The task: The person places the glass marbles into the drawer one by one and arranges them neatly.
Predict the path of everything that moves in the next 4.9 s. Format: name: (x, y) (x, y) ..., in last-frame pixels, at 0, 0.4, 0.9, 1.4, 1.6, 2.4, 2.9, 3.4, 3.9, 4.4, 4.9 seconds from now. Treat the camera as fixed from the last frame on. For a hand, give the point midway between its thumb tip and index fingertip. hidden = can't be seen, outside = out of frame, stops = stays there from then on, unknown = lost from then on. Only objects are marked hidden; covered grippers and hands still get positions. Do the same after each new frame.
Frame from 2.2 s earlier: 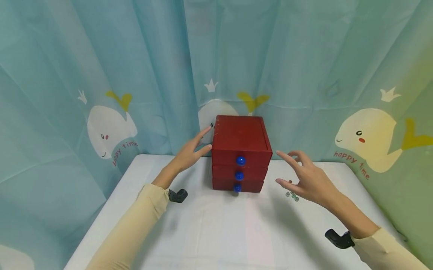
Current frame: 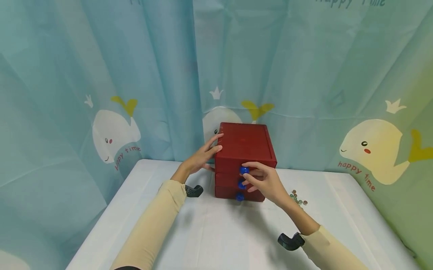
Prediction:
red drawer with blue knob: (245, 167) (245, 168) (246, 172) (246, 176) (246, 178) (247, 185) (248, 187) stops
right hand: (243, 172) (243, 175) (244, 182) (245, 190) (245, 195) (246, 209) (247, 216) (248, 217) (248, 219) (251, 222) (280, 233)

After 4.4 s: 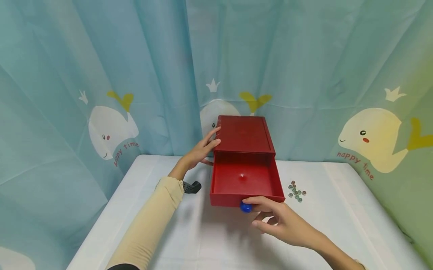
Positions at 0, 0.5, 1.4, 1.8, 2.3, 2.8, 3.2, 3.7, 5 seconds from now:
right hand: (249, 215) (278, 224) (308, 193) (309, 183) (307, 185) (304, 190) (304, 194) stops

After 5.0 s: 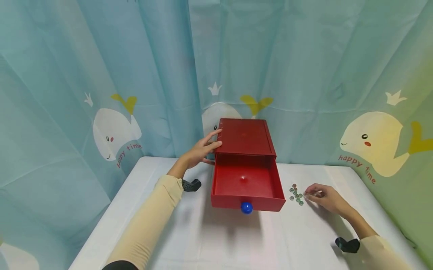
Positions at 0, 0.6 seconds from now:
reddish glass marble: (305, 196) (317, 182)
right hand: (306, 197) (318, 185)

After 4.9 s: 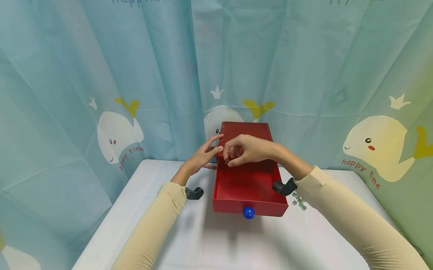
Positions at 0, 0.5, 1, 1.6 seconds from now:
right hand: (228, 164) (226, 165) (226, 161) (241, 155)

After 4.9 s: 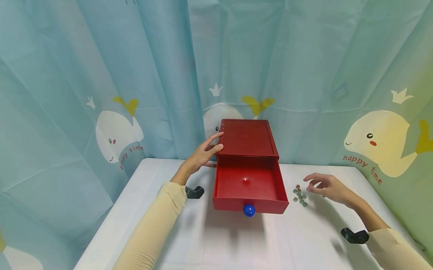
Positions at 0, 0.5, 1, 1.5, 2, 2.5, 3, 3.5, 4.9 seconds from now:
greenish glass marble: (304, 197) (304, 197) (304, 197) (304, 196) (304, 196) (305, 196) (305, 196) (309, 193) (316, 147)
right hand: (307, 187) (305, 193) (304, 197) (304, 199) (305, 199) (305, 199) (306, 200) (309, 195) (316, 151)

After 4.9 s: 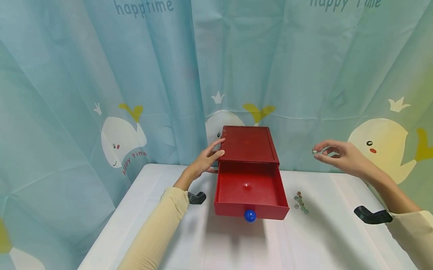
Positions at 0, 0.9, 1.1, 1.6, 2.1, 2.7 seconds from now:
greenish glass marble: (315, 152) (307, 144) (301, 142) (284, 141) (259, 145) (234, 154)
right hand: (315, 156) (308, 147) (304, 146) (286, 145) (261, 148) (236, 157)

